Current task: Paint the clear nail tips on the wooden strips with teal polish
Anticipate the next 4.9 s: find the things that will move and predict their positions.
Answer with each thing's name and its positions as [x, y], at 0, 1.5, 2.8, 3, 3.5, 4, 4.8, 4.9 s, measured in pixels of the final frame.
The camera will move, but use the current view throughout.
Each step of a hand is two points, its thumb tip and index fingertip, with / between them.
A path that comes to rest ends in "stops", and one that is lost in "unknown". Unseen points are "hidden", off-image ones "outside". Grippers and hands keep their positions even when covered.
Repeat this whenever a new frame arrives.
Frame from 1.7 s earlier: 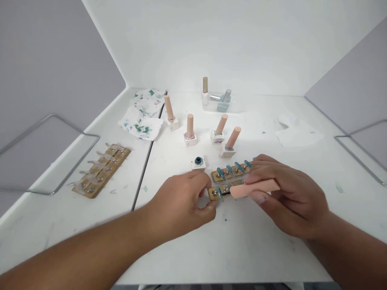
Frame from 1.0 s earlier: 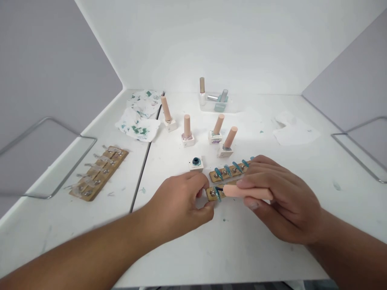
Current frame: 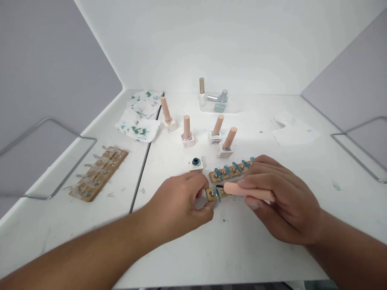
peach-handled polish brush: [246, 192] [248, 202] [252, 186] [252, 188] [248, 185] [252, 189] [254, 193] [250, 192]
right hand: [249, 199]/[241, 194] [251, 211]/[241, 202] [249, 189]/[247, 189] [248, 188]/[247, 196] [244, 186]/[245, 192] [247, 189]/[249, 198] [248, 193]/[252, 202] [245, 193]/[255, 204]

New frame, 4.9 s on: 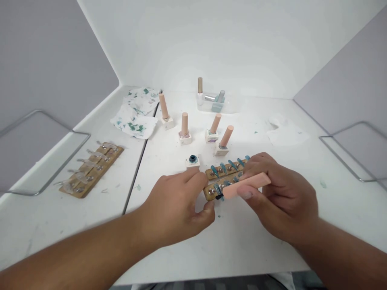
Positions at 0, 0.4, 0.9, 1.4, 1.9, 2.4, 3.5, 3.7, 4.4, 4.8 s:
peach-handled polish brush: [245, 186] [247, 187] [252, 181] [245, 188] [253, 187] [249, 190] [255, 177] [246, 175] [255, 190] [259, 195]
right hand: [241, 187]/[250, 197] [241, 188]/[251, 194] [242, 183]/[252, 190] [239, 188]/[251, 194] [243, 190]/[254, 194] [242, 192]/[254, 194] [246, 179]/[252, 183] [240, 174]/[248, 180] [251, 197]/[251, 192] [255, 201]/[252, 197]

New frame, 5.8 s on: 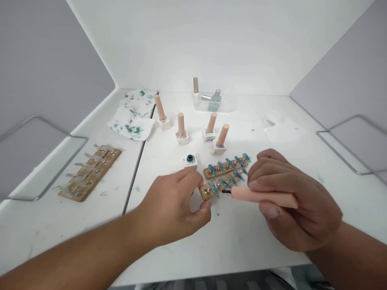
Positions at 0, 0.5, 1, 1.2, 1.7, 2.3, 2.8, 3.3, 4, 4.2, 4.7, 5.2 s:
peach-handled polish brush: [261, 196] [262, 205] [262, 205] [250, 190] [264, 184] [250, 174] [233, 184] [230, 197] [231, 196] [233, 191] [230, 197] [229, 196]
left hand: [201, 199]/[199, 195] [202, 199]/[198, 195] [200, 200]/[197, 196] [199, 199]/[197, 194] [199, 199]/[196, 195] [198, 199]/[195, 198] stops
right hand: [258, 204]/[254, 197] [256, 212]/[253, 207] [259, 215]/[253, 208] [251, 197]/[246, 192] [264, 193]/[259, 186] [253, 180]/[250, 180] [237, 189]/[229, 185] [238, 201]/[233, 203] [236, 201]/[231, 200] [236, 196]/[234, 194] [234, 200]/[229, 200] [235, 200]/[229, 200]

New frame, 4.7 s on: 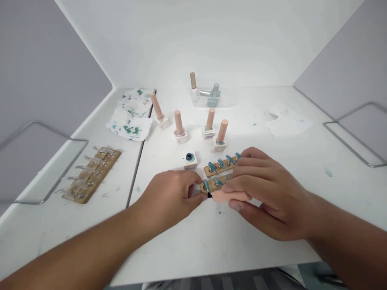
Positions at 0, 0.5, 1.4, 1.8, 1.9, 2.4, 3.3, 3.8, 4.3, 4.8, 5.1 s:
peach-handled polish brush: [230, 196] [230, 195] [232, 187] [234, 202] [234, 194] [232, 198] [229, 181] [241, 194] [242, 200] [241, 200] [236, 184]
right hand: [234, 199]/[229, 199] [235, 199]/[229, 199] [236, 194]/[229, 193] [239, 205]/[232, 205] [238, 198]/[232, 199] [236, 201]/[231, 201] [231, 187]/[227, 185] [243, 199]/[235, 196] [245, 204]/[238, 202] [247, 203]/[240, 205] [240, 189]/[234, 187]

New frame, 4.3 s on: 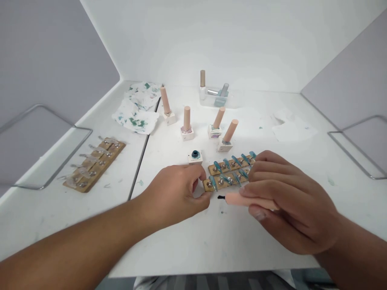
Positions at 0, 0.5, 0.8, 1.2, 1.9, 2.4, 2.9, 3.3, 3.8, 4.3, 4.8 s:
peach-handled polish brush: [250, 201] [249, 200] [245, 184] [246, 199] [249, 188] [250, 200] [248, 202] [243, 190] [242, 187] [246, 190] [260, 200]
right hand: [252, 205]/[246, 202] [254, 203]/[248, 205] [247, 190]/[242, 187] [252, 202]/[247, 202] [253, 194]/[245, 191] [254, 202]/[249, 203] [252, 203]/[247, 203] [247, 196]/[241, 193] [246, 193]/[238, 189] [253, 198]/[242, 189] [262, 207]/[250, 193]

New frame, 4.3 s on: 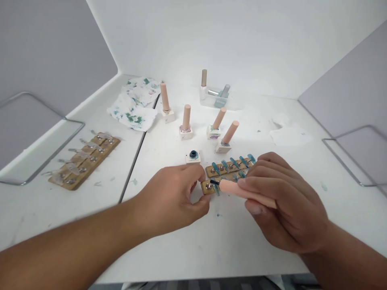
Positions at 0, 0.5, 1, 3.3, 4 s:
peach-handled polish brush: [246, 193] [261, 205] [267, 232] [249, 221] [248, 211]
right hand: [252, 202]/[242, 193] [261, 212]/[250, 198] [261, 222]/[254, 218] [250, 218]/[244, 213] [247, 212]/[240, 204]

